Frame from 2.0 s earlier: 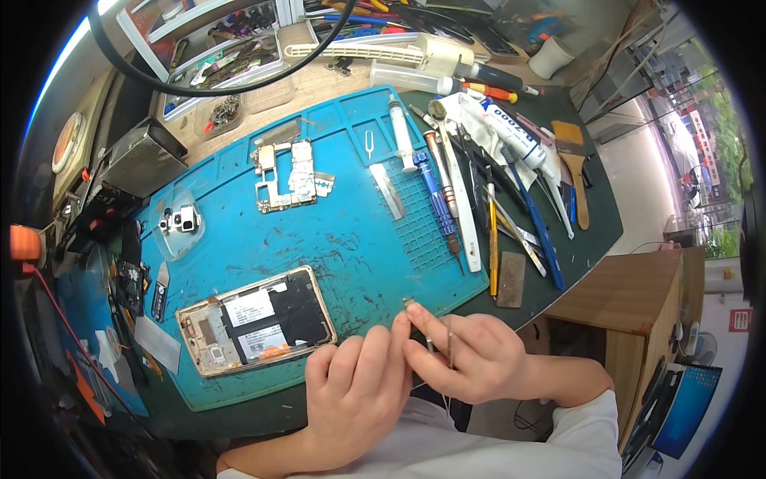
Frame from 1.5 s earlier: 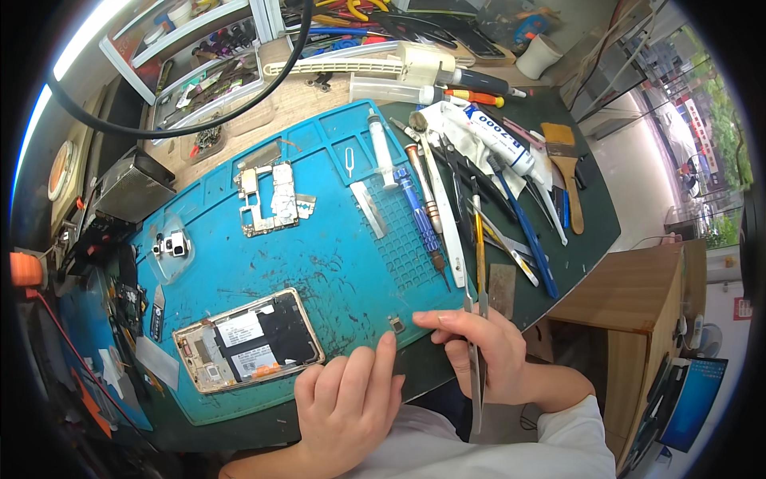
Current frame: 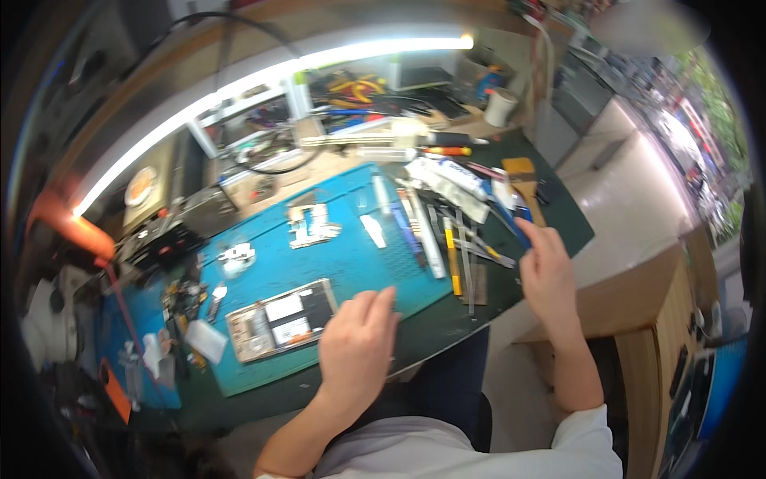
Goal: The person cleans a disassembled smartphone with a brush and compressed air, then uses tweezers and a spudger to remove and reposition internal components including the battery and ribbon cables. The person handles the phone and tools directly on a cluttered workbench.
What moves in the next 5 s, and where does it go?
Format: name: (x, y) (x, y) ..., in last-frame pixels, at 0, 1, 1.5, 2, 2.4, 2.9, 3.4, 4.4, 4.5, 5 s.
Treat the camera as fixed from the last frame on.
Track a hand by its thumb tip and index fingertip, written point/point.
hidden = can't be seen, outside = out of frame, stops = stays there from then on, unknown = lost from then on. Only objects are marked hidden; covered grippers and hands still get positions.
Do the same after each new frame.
blue toothbrush: (507, 218) (279, 378) (263, 447) (273, 456) (275, 457) (275, 453) (258, 448) (445, 311) (436, 311) (435, 323)
spray can with red straw: hidden (78, 406) outside outside outside (140, 476) hidden hidden hidden hidden
right hand: (533, 254)/(522, 224) (326, 404)/(299, 370) (289, 451)/(269, 438) (296, 458)/(277, 449) (298, 459)/(278, 448) (303, 455)/(280, 447) (282, 451)/(250, 438) (488, 337)/(471, 318) (483, 338)/(463, 317) (479, 343)/(451, 324)

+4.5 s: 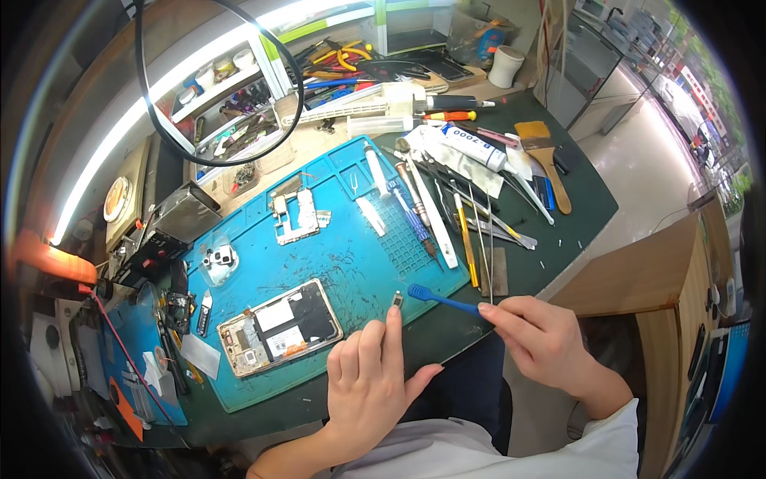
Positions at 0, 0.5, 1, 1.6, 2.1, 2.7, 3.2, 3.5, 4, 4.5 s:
blue toothbrush: (452, 303) (453, 318) (456, 309) (455, 328) (459, 310) (458, 304) (464, 304) (469, 309) (422, 334) (420, 349)
small phone earpiece speaker: (397, 299) (403, 300) (404, 302) (405, 305) (403, 303) (401, 315) (408, 330) (412, 339) (420, 357) (425, 374)
right hand: (506, 329)/(484, 309) (502, 335)/(470, 317) (505, 324)/(473, 306) (506, 335)/(479, 314) (511, 331)/(484, 311) (504, 324)/(483, 305) (507, 331)/(490, 309) (511, 337)/(499, 315) (440, 378)/(433, 360) (434, 386)/(427, 371)

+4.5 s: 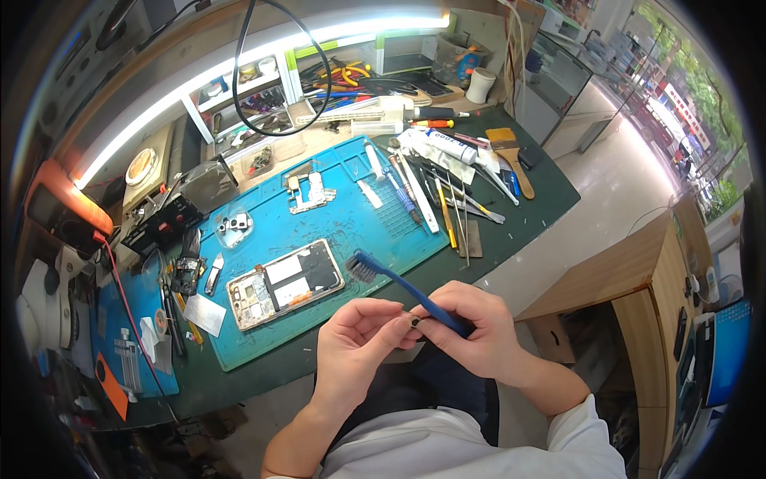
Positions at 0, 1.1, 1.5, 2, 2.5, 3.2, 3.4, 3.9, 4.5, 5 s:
blue toothbrush: (409, 291) (410, 312) (424, 291) (400, 316) (418, 294) (439, 273) (434, 279) (439, 297) (397, 221) (379, 257)
small phone earpiece speaker: (414, 322) (420, 329) (414, 322) (359, 301) (377, 294) (377, 295) (380, 299) (378, 303) (366, 353) (322, 346)
left hand: (402, 324)/(397, 307) (404, 334)/(402, 312) (395, 335)/(390, 319) (348, 307)/(333, 287) (363, 308)/(349, 289) (362, 309)/(351, 290) (366, 313)/(353, 292) (362, 316)/(351, 296) (354, 366)/(345, 340) (317, 360)/(291, 332)
right hand: (423, 327)/(416, 310) (419, 337)/(412, 324) (419, 328)/(415, 311) (449, 340)/(418, 324) (463, 324)/(437, 304) (473, 320)/(451, 298) (475, 317)/(454, 292) (467, 334)/(445, 317) (426, 244)/(410, 223) (322, 352)/(311, 335)

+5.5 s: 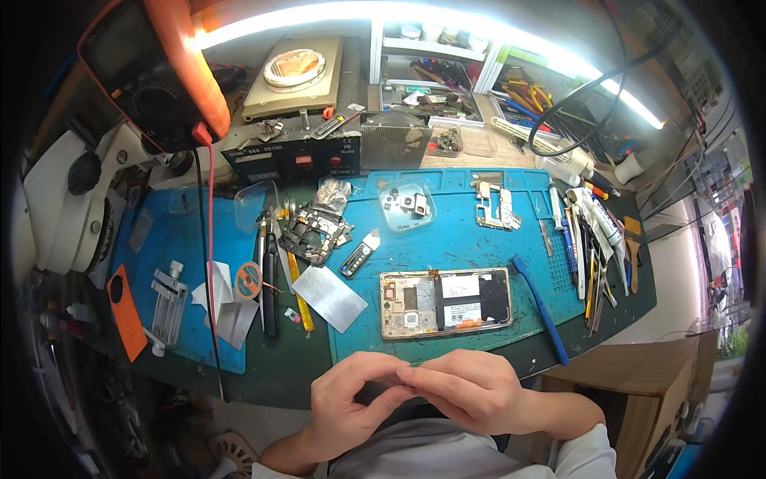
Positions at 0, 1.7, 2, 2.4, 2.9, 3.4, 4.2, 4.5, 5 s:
small phone earpiece speaker: hidden (417, 377) (429, 335) (421, 376) (425, 365) (393, 290) stops
left hand: (409, 385)/(401, 365) (417, 392)/(403, 378) (415, 385)/(402, 373) (420, 385)/(412, 364) (426, 384)/(413, 366) (421, 379)/(414, 364) (420, 378)/(414, 366) (419, 379)/(414, 365) (404, 376)/(397, 350)
right hand: (424, 392)/(406, 369) (423, 377)/(420, 366) (440, 347)/(436, 334) (442, 385)/(426, 369) (443, 365)/(433, 352) (407, 291)/(418, 287) (400, 289)/(413, 285) (399, 292)/(411, 284) (451, 292)/(459, 284)

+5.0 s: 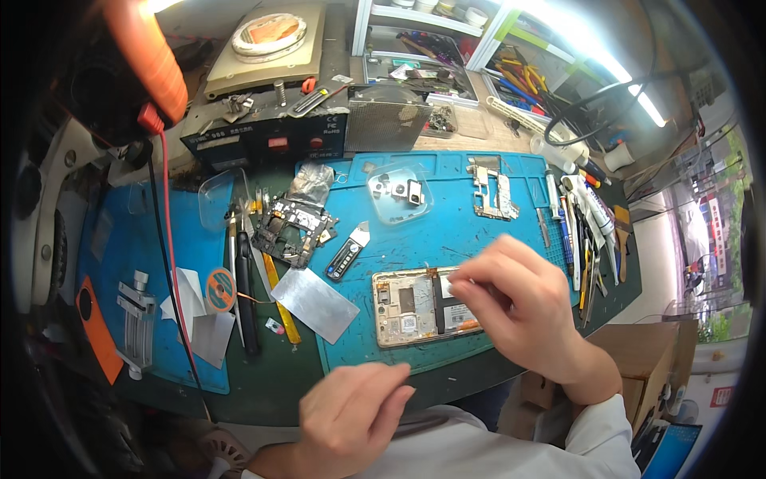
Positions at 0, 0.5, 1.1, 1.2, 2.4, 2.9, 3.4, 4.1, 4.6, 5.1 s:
blue toothbrush: (533, 302) (536, 299) (595, 254) (603, 238) (609, 253) stops
tweezers with yellow label: hidden hidden hidden hidden (587, 285) (594, 320) (497, 366) (453, 312) stops
left hand: (403, 383)/(395, 359) (390, 362)/(368, 297) (363, 347)/(352, 294) (362, 345)/(354, 294) (379, 342)/(370, 289) (387, 345)/(366, 286) (390, 350)/(370, 292) (392, 358)/(373, 300) (389, 361)/(369, 303) (387, 360)/(368, 303)
right hand: (453, 293)/(462, 285) (548, 341)/(554, 336) (595, 273)/(602, 262) (606, 263)/(610, 254) (605, 295)/(610, 294) (607, 326)/(614, 323) (479, 363)/(481, 340) (423, 311)/(427, 299) (421, 316)/(419, 299) (422, 316)/(418, 299)

